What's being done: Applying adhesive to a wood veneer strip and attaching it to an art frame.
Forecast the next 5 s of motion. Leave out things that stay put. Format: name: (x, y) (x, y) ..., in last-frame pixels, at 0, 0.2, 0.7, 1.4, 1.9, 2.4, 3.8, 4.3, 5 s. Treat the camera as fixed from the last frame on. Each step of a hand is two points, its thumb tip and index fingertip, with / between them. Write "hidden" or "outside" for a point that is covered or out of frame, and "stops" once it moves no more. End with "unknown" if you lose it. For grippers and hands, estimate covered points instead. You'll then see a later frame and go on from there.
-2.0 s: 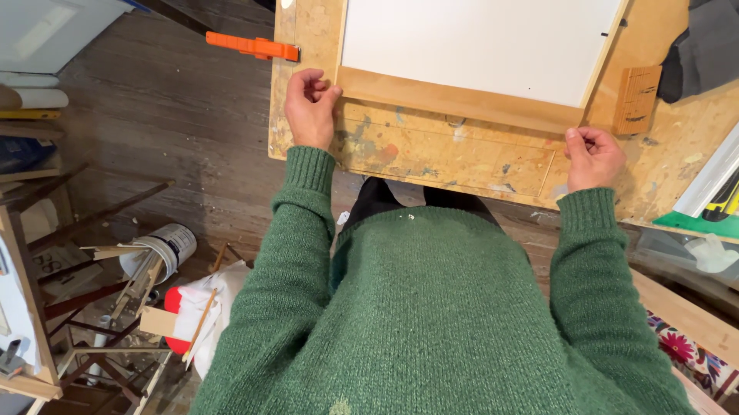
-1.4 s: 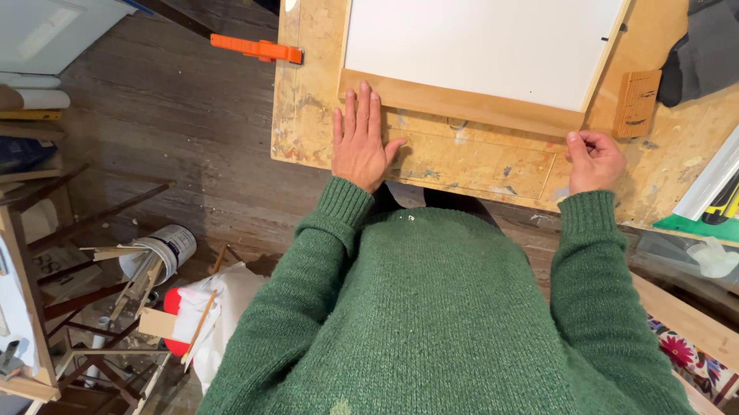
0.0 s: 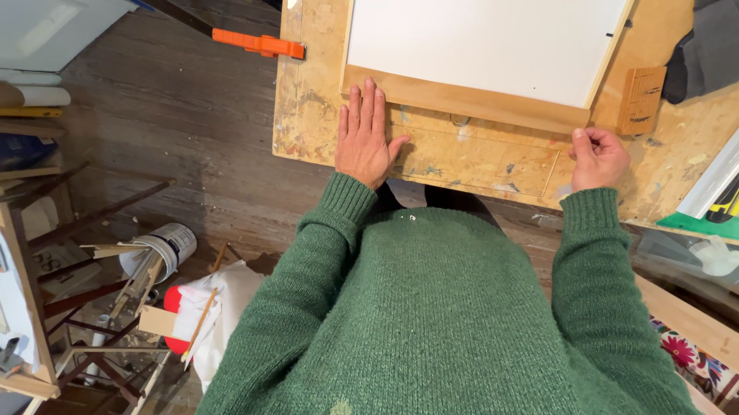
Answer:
left hand: (409, 136)/(376, 88) (409, 136)/(375, 89) (409, 136)/(376, 88) (408, 134)/(376, 87) (398, 135)/(367, 88) (408, 137)/(382, 88) (428, 143)/(404, 94) (442, 147)/(427, 98) (488, 183)/(488, 128)

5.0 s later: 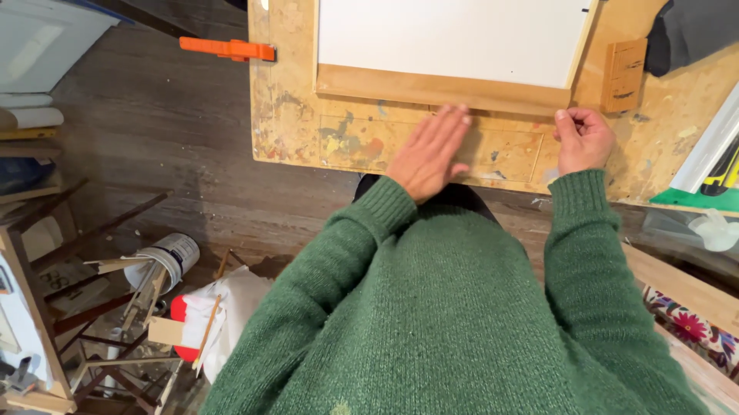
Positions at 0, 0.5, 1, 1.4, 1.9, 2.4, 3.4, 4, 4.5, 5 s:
left hand: (471, 172)/(467, 116) (445, 148)/(427, 100) (496, 198)/(511, 150) (510, 169)/(509, 115) (537, 184)/(541, 131) (539, 181)/(539, 128) (564, 190)/(568, 133) (412, 152)/(390, 105) (333, 140)/(299, 96) (528, 155)/(548, 14)
right hand: (561, 113)/(565, 114) (560, 116)/(563, 118) (562, 117)/(565, 119) (563, 119)/(565, 123) (563, 121)/(567, 125) (562, 123)/(570, 128) (575, 126)/(588, 126) (582, 119)/(591, 118) (577, 112)/(562, 109) (549, 134)/(567, 3)

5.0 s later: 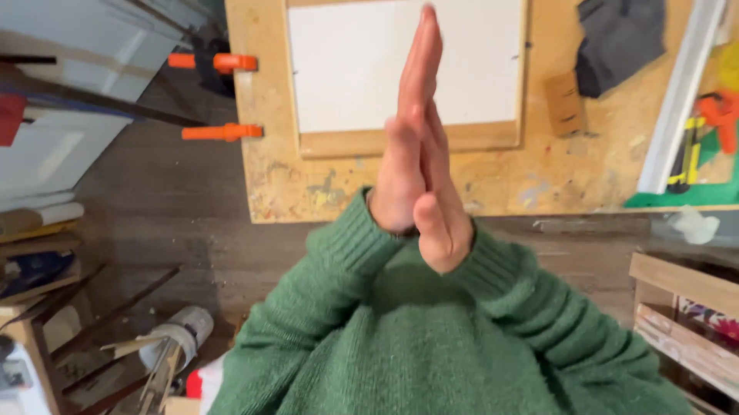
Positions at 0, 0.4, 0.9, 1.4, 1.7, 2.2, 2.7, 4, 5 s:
small wooden block: (565, 105) (565, 105) (565, 105) (565, 105) (565, 105) (566, 91) (456, 155) (462, 156) (307, 163)
dark grey cloth: (619, 41) (619, 41) (619, 41) (547, 22) (438, 225) (308, 242) (279, 232) (291, 231) (270, 158)
left hand: (432, 197)/(436, 91) (525, 109)/(534, 41) (462, 55)/(448, 11) (515, 154)/(524, 61) (420, 218)/(440, 191) (311, 216)/(302, 213) (272, 199)/(269, 190) (282, 199)/(280, 186) (279, 123)/(277, 121)
right hand: (449, 178)/(444, 85) (562, 101)/(554, 26) (597, 100)/(590, 114) (539, 83)/(538, 67) (499, 175)/(490, 168) (546, 117)/(571, 86) (451, 175)/(445, 147) (463, 172)/(453, 145) (305, 180)/(299, 153)

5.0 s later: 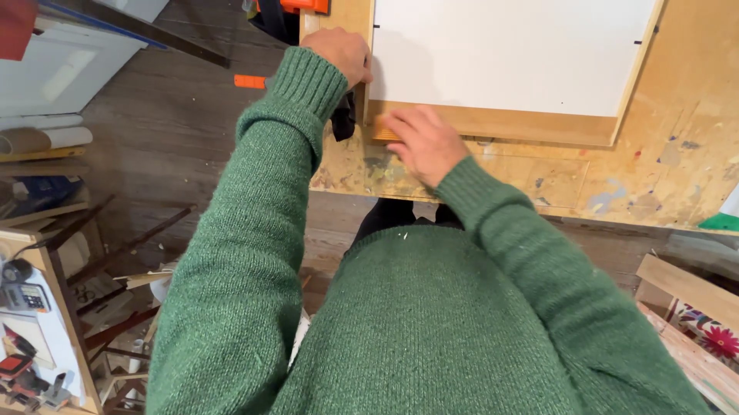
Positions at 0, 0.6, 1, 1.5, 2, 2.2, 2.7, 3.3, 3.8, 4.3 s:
small wooden block: (400, 128) (529, 131) (582, 139) (412, 136) (505, 121) (522, 119) (520, 129) (510, 131) (520, 133) (519, 130)
right hand: (393, 147)/(392, 115) (512, 151)/(514, 120) (568, 159)/(568, 130) (410, 154)/(407, 125) (485, 144)/(504, 93) (506, 140)/(535, 87) (525, 134)/(521, 119) (504, 146)/(516, 110) (529, 144)/(518, 120) (512, 138)/(519, 119)

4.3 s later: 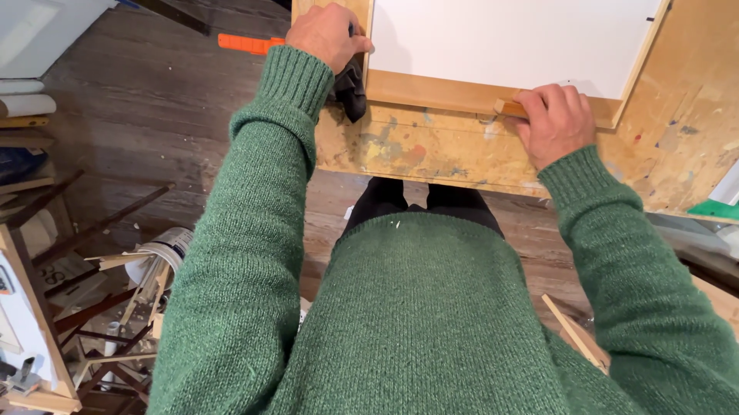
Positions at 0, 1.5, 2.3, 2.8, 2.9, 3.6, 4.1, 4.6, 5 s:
small wooden block: (523, 111) (376, 99) (539, 107) (599, 113) (601, 113) (599, 114) (533, 108) (465, 108) (386, 105)
right hand: (513, 121)/(523, 101) (385, 115)/(384, 88) (521, 121)/(534, 102) (571, 127)/(589, 105) (569, 131)/(590, 105) (581, 127)/(589, 106) (525, 118)/(531, 100) (453, 121)/(469, 100) (394, 118)/(397, 96)

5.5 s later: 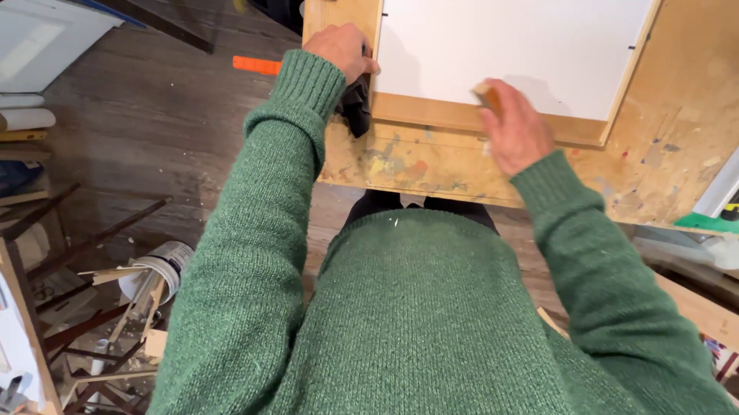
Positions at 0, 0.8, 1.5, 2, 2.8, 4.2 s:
small wooden block: (492, 100) (518, 124) (404, 105) (558, 107) (652, 114) (652, 114)
dark grey cloth: (356, 106) (353, 108) (351, 103) (347, 99) (522, 180) (515, 98)
left hand: (375, 68)/(363, 61) (371, 68)/(361, 60) (372, 66)/(360, 59) (372, 64)/(355, 57) (543, 153)/(527, 133) (367, 8)/(356, 18)
right hand: (482, 112)/(491, 86) (516, 147)/(514, 118) (432, 118)/(405, 94) (590, 126)/(587, 96) (528, 175)/(518, 157) (499, 98)/(514, 85)

